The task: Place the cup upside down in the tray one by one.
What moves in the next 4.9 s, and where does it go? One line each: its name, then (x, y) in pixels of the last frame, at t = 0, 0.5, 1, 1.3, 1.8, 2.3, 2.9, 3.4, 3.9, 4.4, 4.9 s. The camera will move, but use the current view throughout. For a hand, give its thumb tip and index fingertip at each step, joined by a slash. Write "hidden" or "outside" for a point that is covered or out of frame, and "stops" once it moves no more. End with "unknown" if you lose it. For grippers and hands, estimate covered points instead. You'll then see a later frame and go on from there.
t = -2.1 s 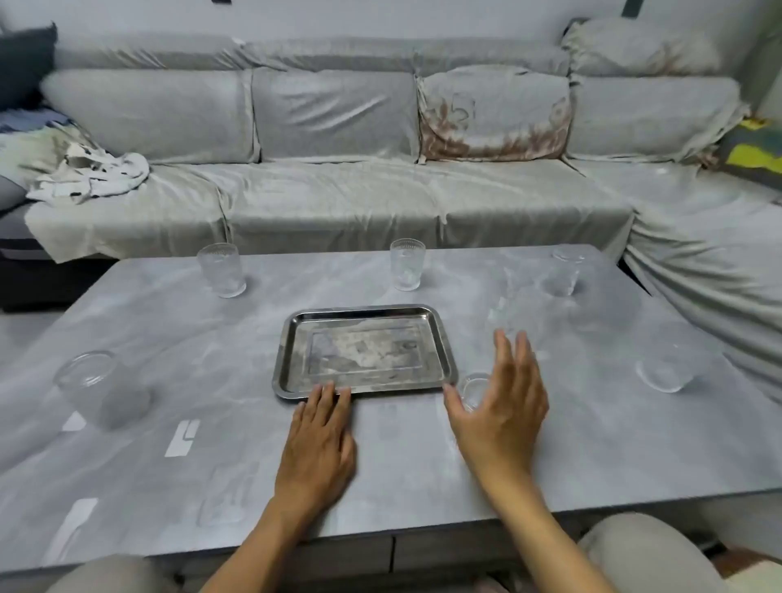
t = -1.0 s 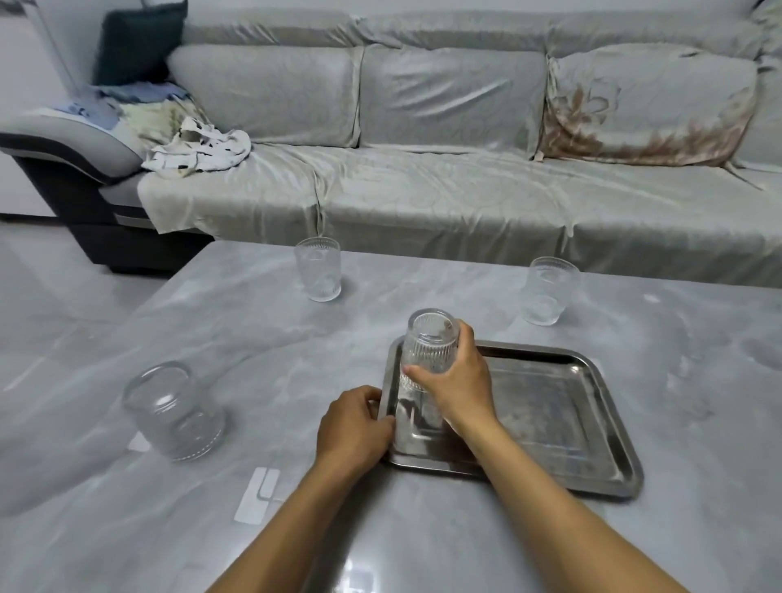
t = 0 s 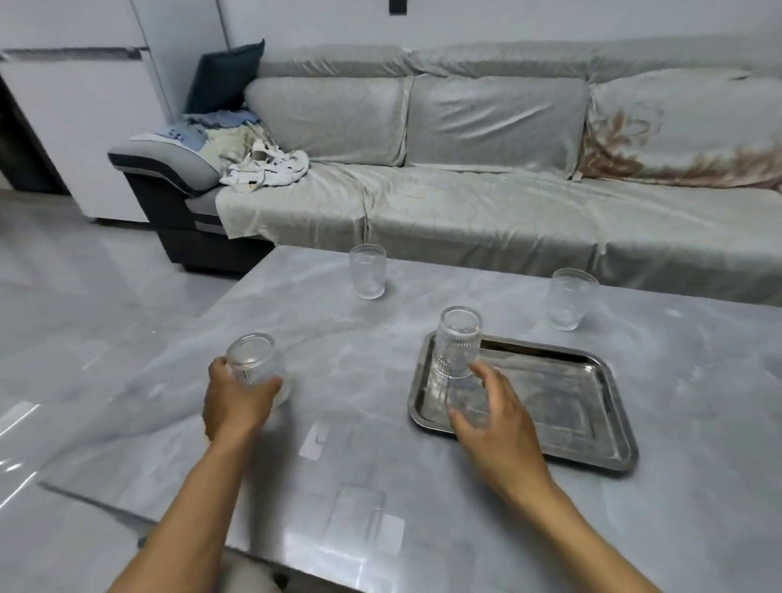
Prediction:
clear ribbed glass cup: (258, 369) (307, 347) (455, 327) (537, 347) (506, 350) stops
clear ribbed glass cup: (569, 300) (569, 300) (569, 300) (569, 300) (569, 300) (569, 300) (600, 290) (525, 345) (555, 359) stops
left hand: (282, 379)/(240, 366) (317, 376)/(280, 348) (478, 377)/(433, 318) (439, 378)/(418, 353) (416, 393)/(422, 396) (523, 370)/(527, 338) (524, 380)/(514, 322) (561, 374)/(522, 316) (513, 374)/(508, 332) (524, 399)/(521, 351) (578, 460)/(576, 402)
right hand: (454, 411)/(468, 366) (473, 419)/(476, 387) (480, 336)/(464, 334) (515, 340)/(551, 330) (482, 366)/(520, 337) (588, 329)/(575, 312) (601, 325)/(607, 309) (546, 383)/(560, 328) (537, 375)/(568, 351) (554, 387)/(584, 354) outside

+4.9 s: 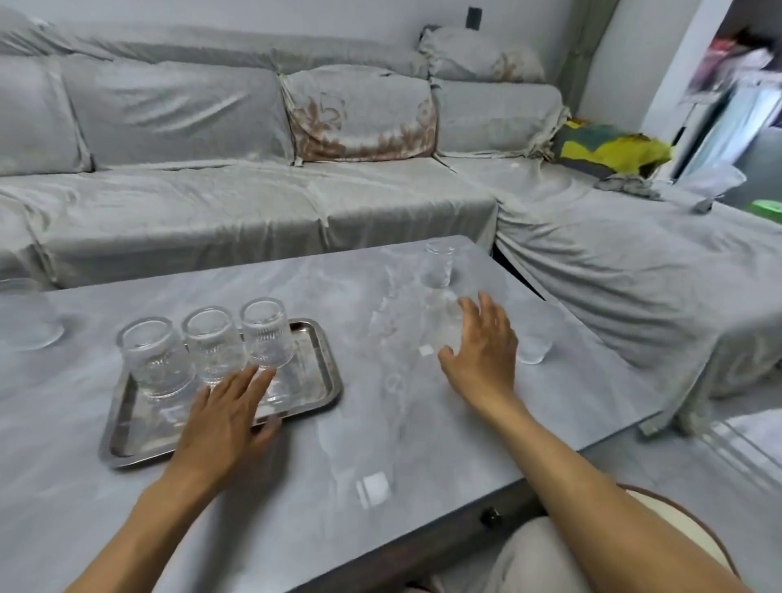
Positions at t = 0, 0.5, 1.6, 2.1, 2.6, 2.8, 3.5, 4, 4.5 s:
clear ribbed glass cup: (534, 335) (524, 319) (121, 403) (126, 394) (126, 394) (126, 394) (126, 394) (146, 399) (148, 399)
clear ribbed glass cup: (24, 314) (24, 314) (24, 314) (24, 314) (21, 313) (20, 319) (237, 327) (230, 382) (220, 382)
left hand: (278, 416)/(269, 367) (286, 399)/(273, 364) (157, 399)/(107, 362) (108, 357)/(79, 344) (32, 328)/(12, 296) (15, 325)/(7, 329) (184, 338)/(185, 333) (133, 376)/(122, 358) (135, 377)/(124, 359)
right hand: (447, 347)/(466, 300) (508, 330)/(506, 329) (218, 429)/(220, 401) (211, 421)/(201, 393) (168, 427)/(160, 393) (181, 416)/(175, 383) (230, 313)/(262, 307) (199, 388)/(216, 351) (199, 404)/(207, 351)

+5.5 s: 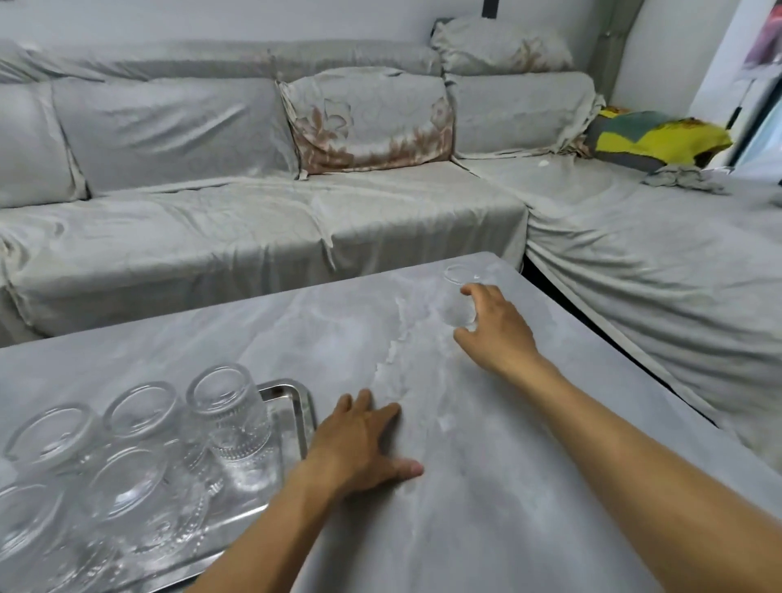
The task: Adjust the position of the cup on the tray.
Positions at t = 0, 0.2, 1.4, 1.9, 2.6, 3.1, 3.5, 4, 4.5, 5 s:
clear ribbed glass cup: (43, 544) (43, 544) (43, 544) (43, 544) (43, 544) (43, 544) (43, 544) (43, 544) (25, 552) outside
clear ribbed glass cup: (462, 295) (459, 289) (289, 421) (241, 473) (242, 470) (242, 470) (242, 470) (207, 487) (223, 479) (236, 473)
left hand: (420, 472)/(396, 411) (421, 470)/(399, 402) (28, 569)/(28, 541) outside outside outside outside outside outside/(9, 550) (49, 580)/(81, 518)
right hand: (459, 326)/(463, 290) (452, 298)/(465, 250) (231, 435)/(287, 387) (187, 509)/(214, 429) (310, 498)/(307, 491) (314, 492)/(313, 490) (185, 544)/(208, 390) (117, 531)/(107, 443) (147, 540)/(108, 463) (220, 522)/(256, 456)

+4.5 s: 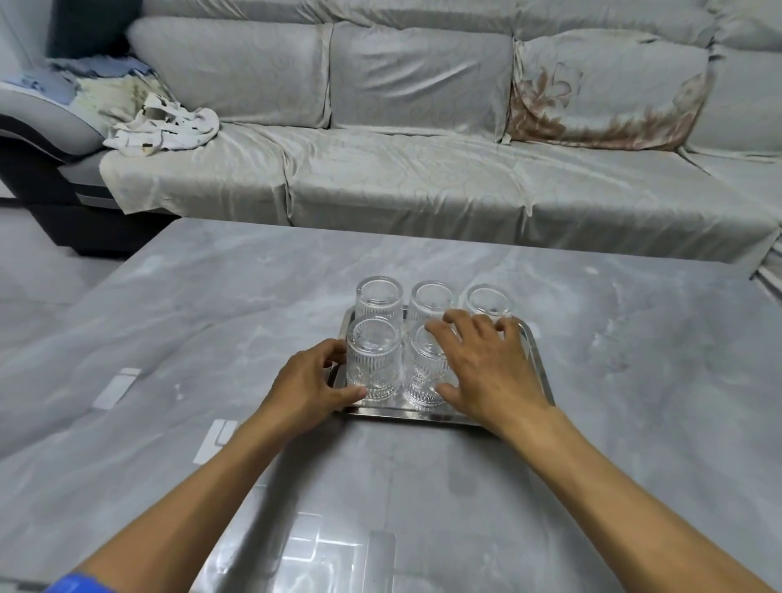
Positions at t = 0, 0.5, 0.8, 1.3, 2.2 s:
left hand: (367, 396)/(355, 354) (414, 378)/(427, 350) (376, 311)/(386, 299) (344, 255)/(373, 287) (330, 253)/(362, 291)
right hand: (441, 385)/(430, 323) (492, 395)/(519, 361) (532, 338)/(536, 333) (527, 282)/(496, 311) (550, 278)/(505, 310)

